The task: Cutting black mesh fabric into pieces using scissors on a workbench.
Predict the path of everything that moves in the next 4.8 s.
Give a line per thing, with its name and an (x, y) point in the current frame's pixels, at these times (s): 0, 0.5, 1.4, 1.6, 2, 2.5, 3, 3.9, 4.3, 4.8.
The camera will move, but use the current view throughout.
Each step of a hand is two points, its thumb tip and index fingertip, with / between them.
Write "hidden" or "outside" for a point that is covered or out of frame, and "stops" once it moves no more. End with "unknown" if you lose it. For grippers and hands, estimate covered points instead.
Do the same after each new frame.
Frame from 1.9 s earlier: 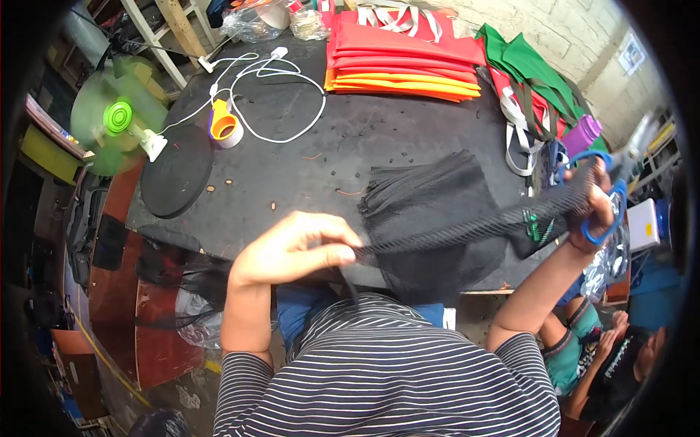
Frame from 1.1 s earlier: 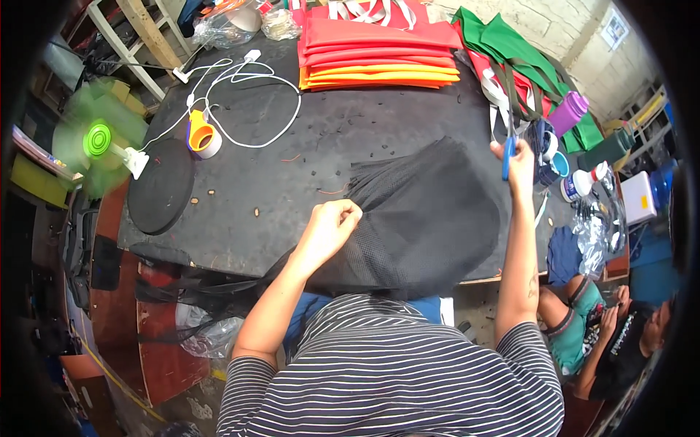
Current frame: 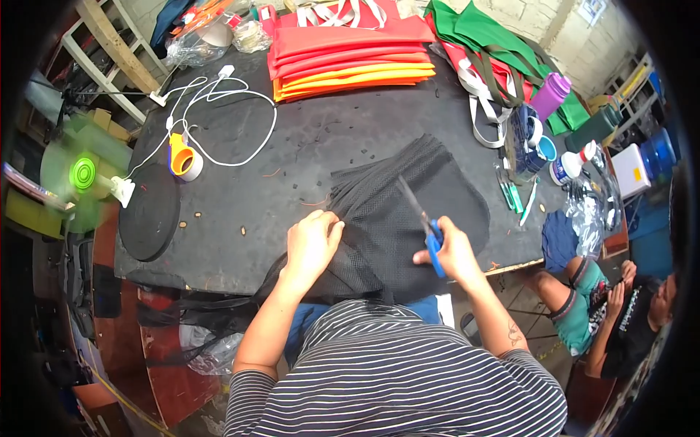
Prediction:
blue-handled scissors: (425, 221) (445, 201) (386, 204) (466, 159) (423, 220) (584, 144) (455, 175) (377, 267) stops
long black mesh fabric strip: (350, 262) (345, 262) (323, 257) (320, 265) (328, 251) (405, 302) (346, 264) (331, 272) stops
left hand: (341, 226)/(334, 222) (339, 232)/(334, 228) (314, 202)/(319, 212) (311, 229)/(314, 232) (340, 218)/(342, 221) (397, 283)/(395, 286) (337, 229)/(338, 229) (340, 228)/(340, 232) stops
right hand: (417, 259)/(437, 237) (445, 233)/(453, 219) (367, 222)/(382, 205) (423, 195)/(436, 177) (390, 251)/(407, 229) (558, 190)/(558, 151) (451, 185)/(443, 201) (376, 280)/(386, 294) stops

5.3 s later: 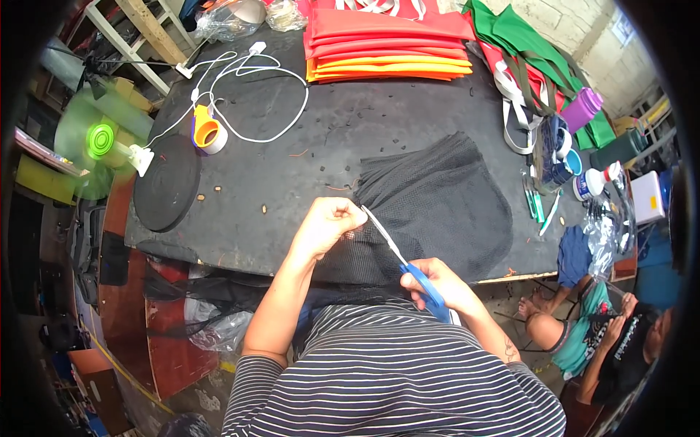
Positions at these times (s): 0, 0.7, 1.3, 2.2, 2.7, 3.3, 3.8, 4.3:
blue-handled scissors: (402, 261) (423, 240) (548, 108) (535, 136) (420, 264) (409, 261) stops
long black mesh fabric strip: (350, 260) (358, 259) (346, 235) (368, 257) (366, 266) (364, 272) stops
left hand: (365, 217)/(361, 222) (377, 211)/(374, 215) (370, 182)/(375, 182) (375, 214)/(373, 216) (368, 212)/(365, 203) (368, 216)/(370, 209) stops
right hand: (398, 280)/(407, 288) (415, 259)/(418, 268) (507, 139)/(515, 117) (527, 155)/(533, 156) (422, 279)/(421, 292) (409, 275)/(411, 289) (405, 272)/(409, 282) (397, 274)/(406, 283)

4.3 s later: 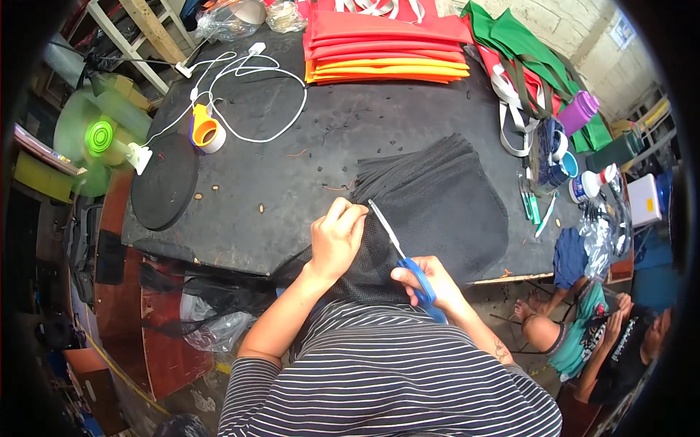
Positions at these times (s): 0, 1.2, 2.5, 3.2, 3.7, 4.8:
blue-handled scissors: (402, 258) (396, 207) (377, 234) (593, 120) (627, 159) (398, 260)
long black mesh fabric strip: (359, 275) (354, 270) (332, 254) (351, 238) (379, 263) (344, 268)
left hand: (363, 216)/(363, 212) (360, 235)/(366, 215) (335, 200)/(337, 198) (334, 217)/(330, 204) (377, 237)/(376, 250) (358, 216)/(360, 221)
right hand: (393, 274)/(402, 284) (390, 236)/(390, 224) (373, 261)/(401, 247) (550, 142)/(559, 125) (599, 171)/(606, 158) (397, 269)/(401, 289)

